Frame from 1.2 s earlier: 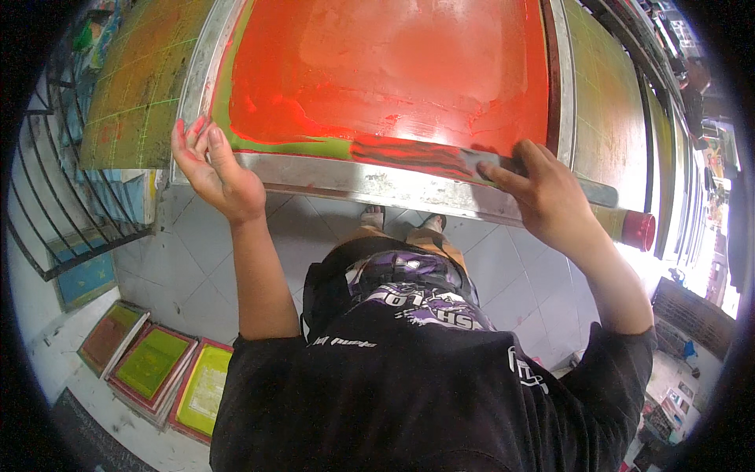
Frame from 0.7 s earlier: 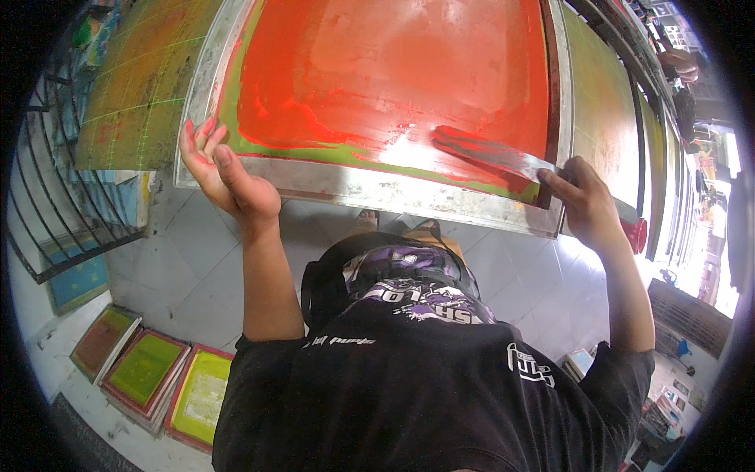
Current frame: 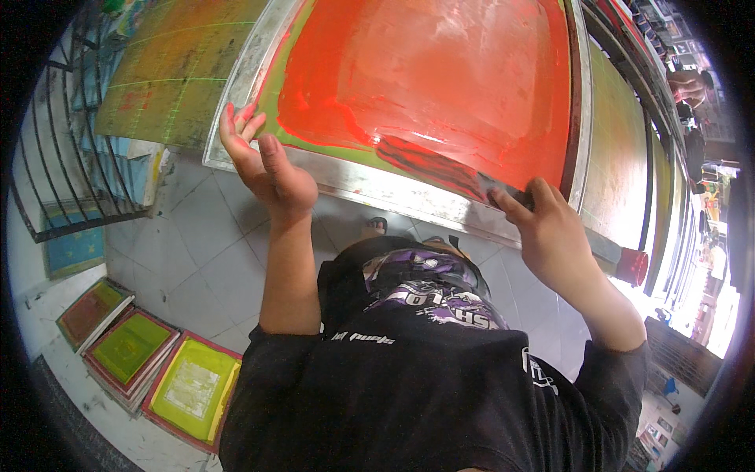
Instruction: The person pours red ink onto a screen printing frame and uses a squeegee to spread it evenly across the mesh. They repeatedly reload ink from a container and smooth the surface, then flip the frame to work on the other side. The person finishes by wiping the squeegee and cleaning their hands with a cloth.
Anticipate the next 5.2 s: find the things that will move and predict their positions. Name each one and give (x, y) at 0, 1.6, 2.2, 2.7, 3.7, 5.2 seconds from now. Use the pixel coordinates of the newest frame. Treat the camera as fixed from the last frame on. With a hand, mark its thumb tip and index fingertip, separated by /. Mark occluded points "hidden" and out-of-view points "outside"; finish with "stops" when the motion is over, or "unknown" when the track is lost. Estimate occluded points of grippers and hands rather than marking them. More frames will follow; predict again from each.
long metal ink spatula: (490, 189) (579, 175) (625, 314) (643, 258) (524, 219) hidden
red ink cup: (631, 267) (631, 267) (633, 262) (632, 247) (468, 384) hidden
left hand: (263, 131)/(227, 104) (411, 295)/(343, 228) (605, 266)/(619, 226) (608, 252)/(616, 211) (460, 328)/(371, 318) unknown
right hand: (525, 227)/(499, 193) (606, 229)/(600, 206) (612, 326)/(607, 319) (639, 290)/(644, 275) (598, 336)/(580, 326) unknown

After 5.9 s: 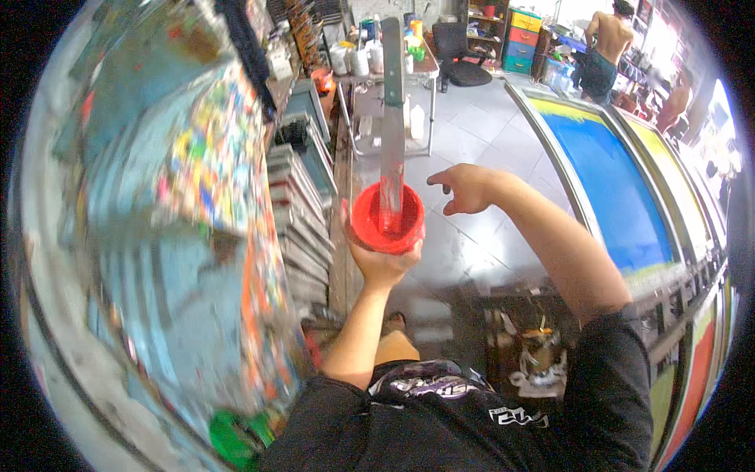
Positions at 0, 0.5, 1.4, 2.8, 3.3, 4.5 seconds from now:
long metal ink spatula: (393, 127) (410, 51) (427, 48) (416, 35) stops
red ink cup: (387, 218) (404, 88) (432, 72) (425, 61) stops
black cloth: (291, 133) (291, 133) (291, 133) (308, 109) (351, 59) (371, 48)
left hand: (424, 244)/(352, 199) (421, 100)/(386, 86) (442, 80)/(416, 73) (300, 120)/(298, 122) (341, 64)/(333, 65) (357, 44)/(347, 49)
right hand: (450, 219)/(431, 183) (430, 105)/(425, 83) (446, 79)/(439, 73) (319, 102)/(309, 99) (331, 64)/(333, 70) (364, 59)/(360, 65)

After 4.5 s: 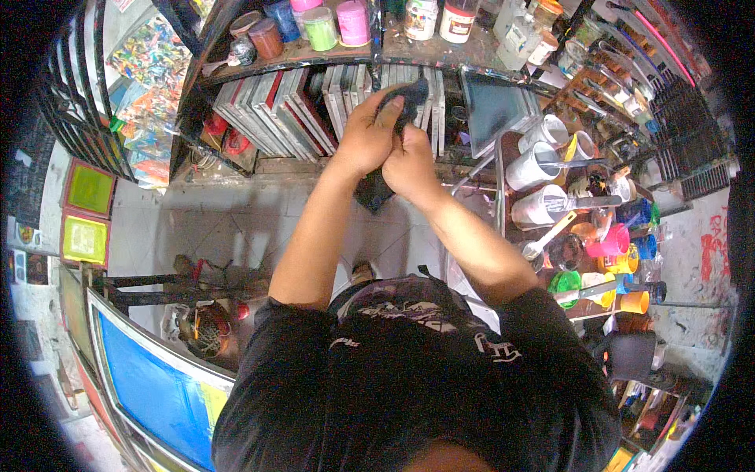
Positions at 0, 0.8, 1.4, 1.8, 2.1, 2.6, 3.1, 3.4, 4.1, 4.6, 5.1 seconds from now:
black cloth: (389, 136) (374, 143) (379, 132) (441, 129) (370, 161) (410, 134) (392, 121) (409, 164) (405, 150) (343, 149) (381, 144)
left hand: (402, 103)/(402, 90) (368, 138)/(373, 144) (314, 129)/(362, 116) (294, 144)/(402, 119) (308, 170)/(398, 141) (338, 174)/(423, 157) (383, 121)/(408, 120) (403, 129)/(413, 143) (392, 135)/(400, 139) (327, 109)/(335, 110) (352, 130)/(369, 121)
right hand: (381, 131)/(380, 130) (379, 177)/(382, 167) (372, 152)/(372, 123) (470, 71)/(449, 79) (367, 184)/(350, 162) (424, 79)/(414, 85) (399, 174)/(395, 136) (406, 192)/(403, 163) (389, 171)/(384, 168) (366, 198)/(368, 198) (473, 121)/(428, 108)

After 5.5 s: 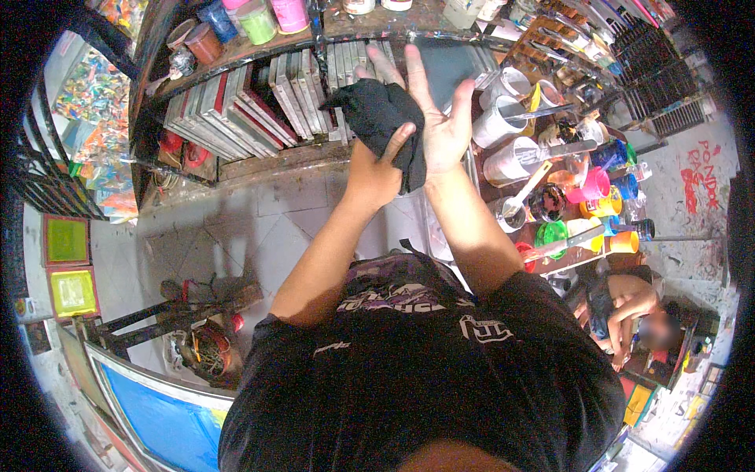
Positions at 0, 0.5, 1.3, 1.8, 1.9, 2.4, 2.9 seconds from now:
black cloth: (380, 118) (366, 92) (349, 82) (354, 96) (351, 101) (347, 161) (345, 85)
left hand: (406, 129)/(393, 110) (372, 96)/(365, 89) (342, 67)/(336, 64) (369, 82)/(366, 91) (350, 79)/(356, 91) (333, 133)/(343, 135) (321, 66)/(336, 75)
right hand: (475, 85)/(403, 46) (460, 69)/(398, 32) (473, 94)/(408, 75) (360, 120)/(353, 125) (355, 122)/(351, 125) (347, 165)/(352, 159) (342, 80)/(346, 74)

